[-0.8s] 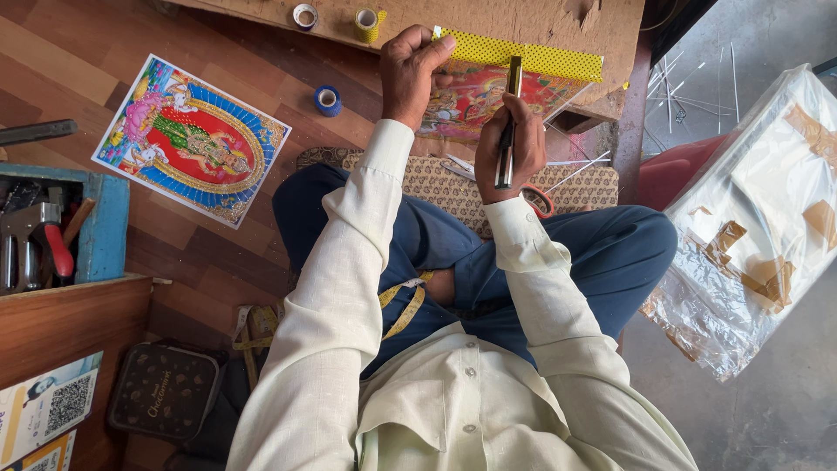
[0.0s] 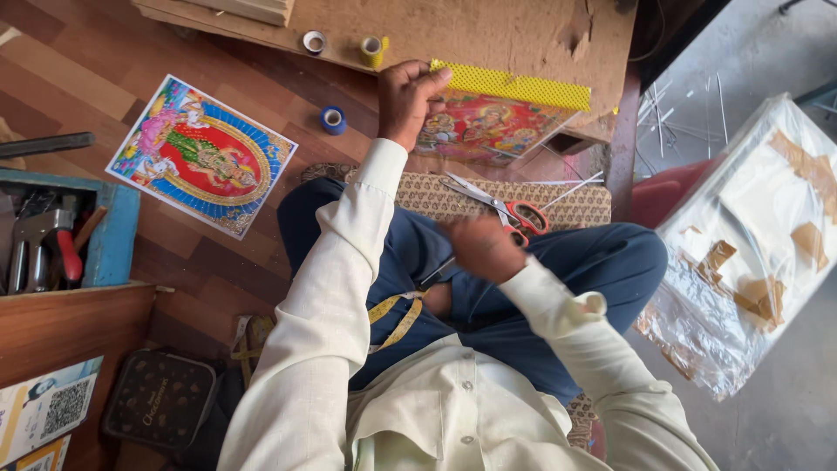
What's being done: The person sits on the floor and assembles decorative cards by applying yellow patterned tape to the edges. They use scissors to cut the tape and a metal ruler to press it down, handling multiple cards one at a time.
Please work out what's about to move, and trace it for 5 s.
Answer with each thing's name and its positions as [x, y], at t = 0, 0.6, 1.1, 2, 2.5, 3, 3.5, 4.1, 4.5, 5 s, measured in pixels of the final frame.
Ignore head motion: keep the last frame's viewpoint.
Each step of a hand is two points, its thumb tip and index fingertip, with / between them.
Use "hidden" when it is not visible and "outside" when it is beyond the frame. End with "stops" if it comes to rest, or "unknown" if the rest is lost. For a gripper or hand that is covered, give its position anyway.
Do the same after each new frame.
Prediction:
deity picture card with yellow tape edge: [497, 118] [477, 122] [478, 128] [493, 137] [507, 134] [498, 133] [498, 130] [497, 131] [487, 122] [495, 122]
left hand: [446, 69]/[448, 77] [451, 72]/[439, 91] [444, 75]/[446, 77] [464, 100]/[467, 75] [529, 109]/[510, 81] [525, 90]/[501, 78] [525, 73]/[503, 50] [482, 90]/[486, 88] [454, 81]/[444, 62] [495, 95]/[498, 87]
right hand: [463, 238]/[463, 233] [489, 83]/[500, 86] [485, 83]/[498, 80] [487, 104]/[486, 82] [563, 101]/[568, 115] [562, 95]/[566, 103] [528, 114]/[532, 99] [517, 105]/[516, 91] [558, 106]/[563, 93] [456, 151]/[472, 145]

